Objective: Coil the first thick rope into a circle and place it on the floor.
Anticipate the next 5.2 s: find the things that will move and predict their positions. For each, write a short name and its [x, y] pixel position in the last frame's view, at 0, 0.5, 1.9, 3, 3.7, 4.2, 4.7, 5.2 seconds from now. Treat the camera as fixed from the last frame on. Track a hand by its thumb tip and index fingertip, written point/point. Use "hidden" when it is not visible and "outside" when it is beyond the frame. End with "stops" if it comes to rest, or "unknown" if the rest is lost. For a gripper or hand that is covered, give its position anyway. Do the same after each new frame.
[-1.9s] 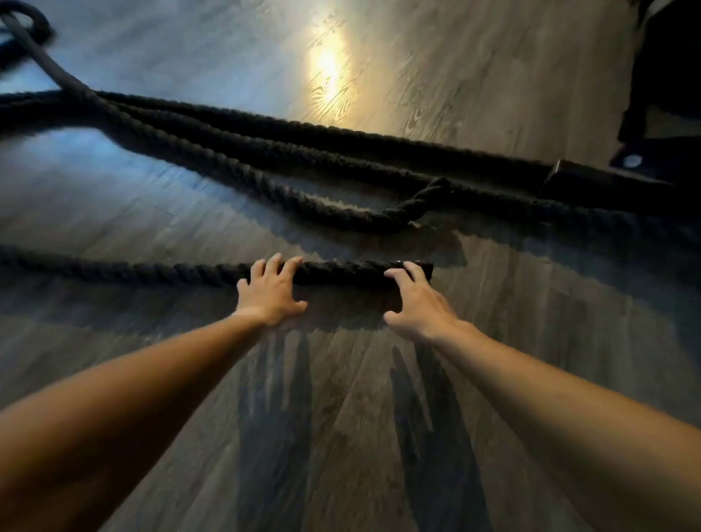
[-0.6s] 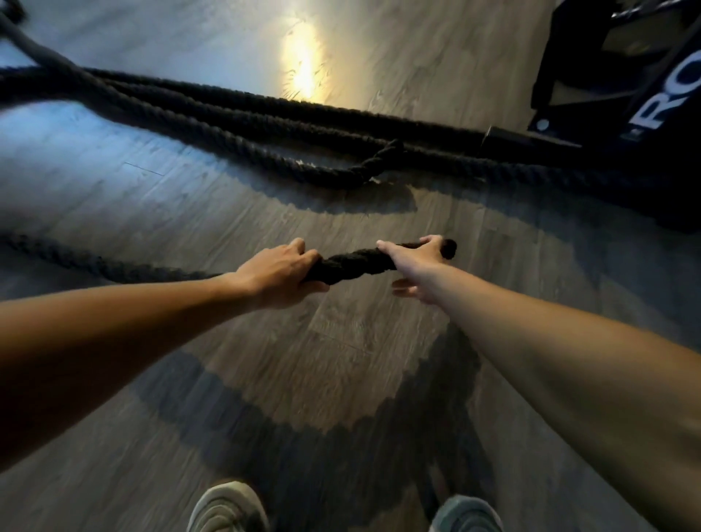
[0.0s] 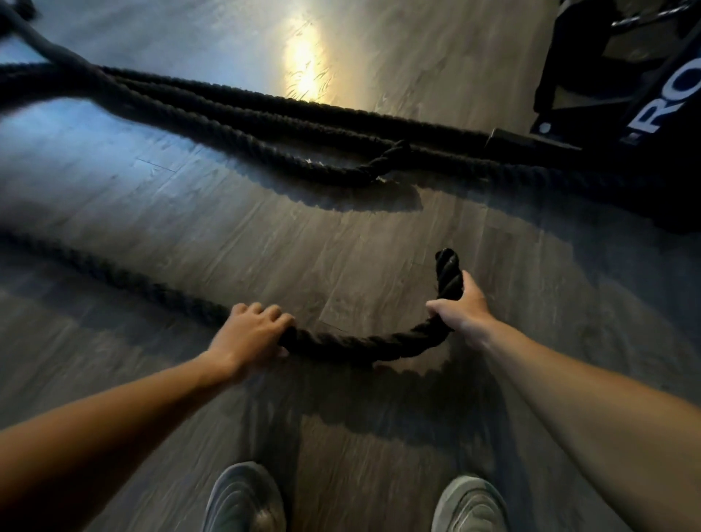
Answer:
thick black rope: [345, 347] [413, 460] [352, 385] [370, 356] [346, 300] [387, 398] [328, 288] [343, 284]
left hand: [296, 352]/[299, 320] [357, 391]/[348, 360] [318, 390]/[299, 361] [309, 352]/[328, 328] [358, 367]/[352, 340] [315, 377]/[341, 362] [351, 386]/[342, 346] [352, 375]/[358, 347]
right hand: [431, 307]/[463, 273] [411, 352]/[369, 316] [380, 342]/[386, 324] [377, 303]/[401, 281] [359, 328]/[399, 301] [394, 334]/[389, 280] [348, 329]/[416, 307] [368, 328]/[418, 287]

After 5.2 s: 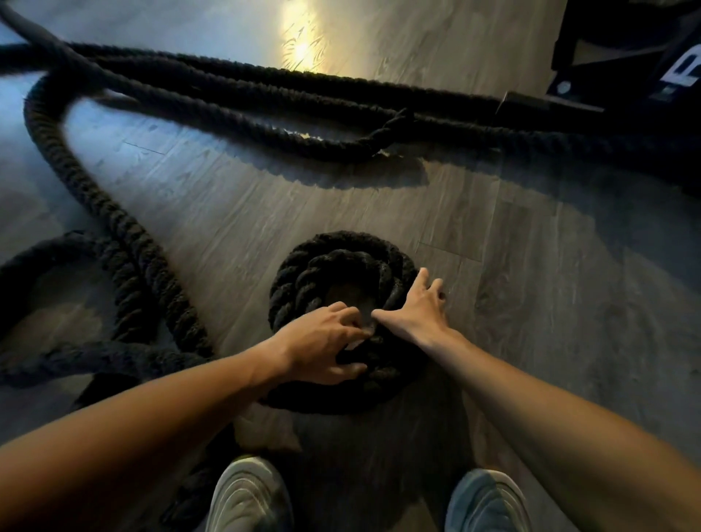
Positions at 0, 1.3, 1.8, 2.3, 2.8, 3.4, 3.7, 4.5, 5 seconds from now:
thick black rope: [345, 269] [364, 287] [390, 321] [372, 299] [366, 310] [347, 315] [340, 321] [359, 295] [361, 284]
left hand: [357, 365]/[363, 335] [376, 334]/[343, 322] [332, 379]/[352, 332] [359, 350]/[331, 316] [324, 307]/[298, 277] [326, 290]/[308, 294] [293, 314]/[295, 281] [338, 323]/[335, 272] [372, 330]/[339, 284]
right hand: [374, 313]/[426, 268] [387, 303]/[409, 281] [432, 312]/[454, 277] [396, 303]/[399, 259] [371, 339]/[384, 292] [415, 275]/[416, 254] [390, 321]/[418, 296] [350, 246]/[367, 258] [391, 335]/[391, 299]

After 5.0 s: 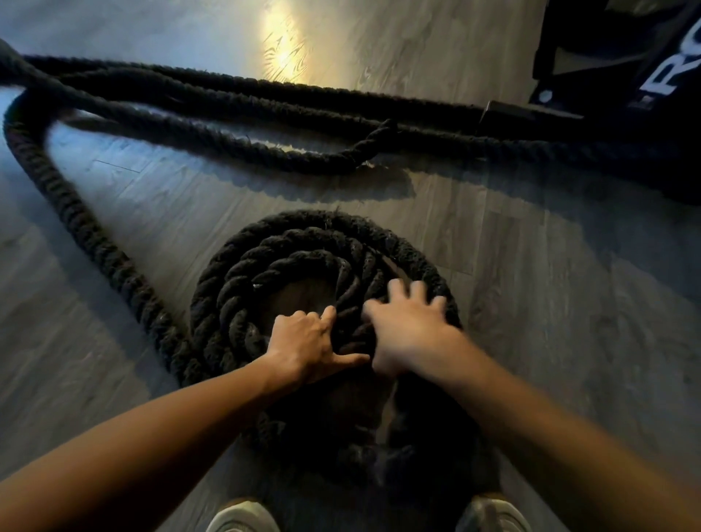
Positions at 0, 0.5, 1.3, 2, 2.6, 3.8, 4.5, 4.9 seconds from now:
thick black rope: [350, 307] [350, 317] [353, 290] [341, 317] [339, 313] [360, 295] [363, 316] [374, 330]
left hand: [364, 355]/[327, 305] [359, 362]/[318, 311] [361, 319]/[319, 275] [278, 381]/[291, 310] [312, 356]/[306, 292] [375, 353]/[341, 299] [329, 384]/[320, 326] [349, 368]/[342, 331]
right hand: [384, 363]/[383, 322] [559, 294]/[553, 287] [479, 417]/[485, 413] [415, 309]/[401, 318] [508, 387]/[461, 355] [358, 421]/[329, 403] [356, 355]/[387, 341] [409, 343]/[414, 321]

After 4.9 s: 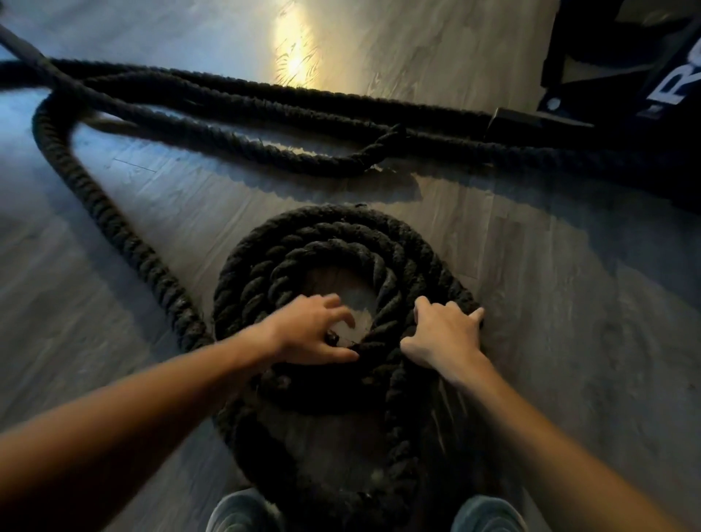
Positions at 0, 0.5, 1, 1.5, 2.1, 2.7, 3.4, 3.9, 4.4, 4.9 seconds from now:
thick black rope: [378, 329] [366, 341] [361, 350] [349, 346] [347, 331] [347, 326] [347, 350] [355, 355] stops
left hand: [353, 365]/[347, 330] [359, 327]/[325, 326] [349, 352]/[333, 320] [280, 448]/[331, 363] [363, 424]/[353, 338] [353, 431]/[352, 343] [267, 439]/[314, 342] [308, 451]/[333, 346] [308, 449]/[333, 347] [316, 453]/[342, 349]
right hand: [412, 343]/[417, 322] [390, 407]/[393, 366] [388, 391]/[396, 358] [401, 359]/[403, 334] [401, 348]/[422, 291] [392, 385]/[433, 374] [421, 321]/[433, 359] [440, 332]/[472, 351] [420, 290]/[438, 270] [435, 344]/[449, 306]

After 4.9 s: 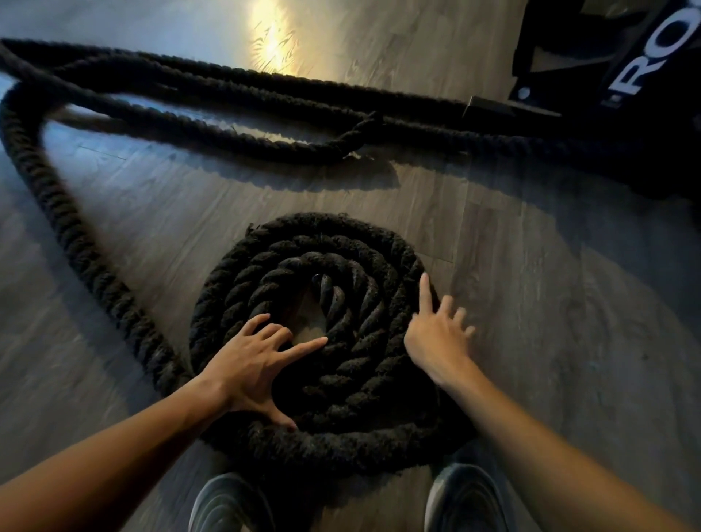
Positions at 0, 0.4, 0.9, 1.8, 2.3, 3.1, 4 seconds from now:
thick black rope: [340, 340] [343, 330] [319, 346] [335, 335] [332, 320] [332, 321] [334, 335]
left hand: [300, 432]/[324, 332] [342, 421]/[332, 322] [243, 291]/[230, 269] [243, 310]/[209, 289] [254, 334]/[209, 306] [232, 314]/[204, 257] [233, 302]/[217, 263]
right hand: [414, 325]/[427, 288] [398, 325]/[420, 304] [370, 352]/[405, 320] [414, 325]/[442, 299] [417, 287]/[424, 261] [406, 317]/[416, 284] [409, 324]/[433, 288]

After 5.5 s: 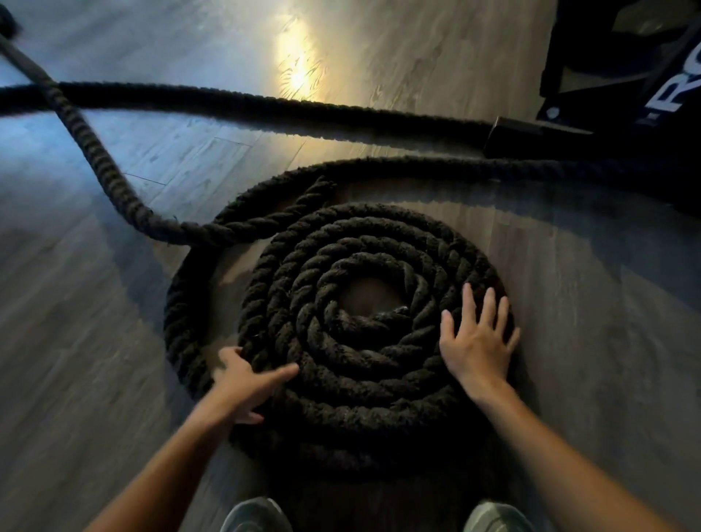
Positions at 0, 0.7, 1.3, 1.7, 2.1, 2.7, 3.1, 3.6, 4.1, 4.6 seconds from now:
thick black rope: [361, 329] [363, 343] [371, 352] [385, 345] [393, 341] [396, 338] [402, 338] [412, 322] [435, 304] [437, 302]
left hand: [295, 369]/[243, 348] [282, 386]/[246, 346] [273, 335]/[266, 310] [302, 365]/[288, 336] [317, 363]/[298, 332] [324, 365]/[305, 329] [306, 393]/[311, 323] [336, 381]/[325, 321] [383, 351]/[360, 319] [307, 266]/[301, 239]
right hand: [449, 316]/[469, 291] [449, 315]/[471, 280] [439, 355]/[467, 330] [467, 324]/[481, 296] [426, 336]/[460, 323] [417, 311]/[434, 287] [450, 346]/[480, 319] [493, 339]/[513, 307] [526, 304]/[534, 286] [477, 347]/[510, 329]

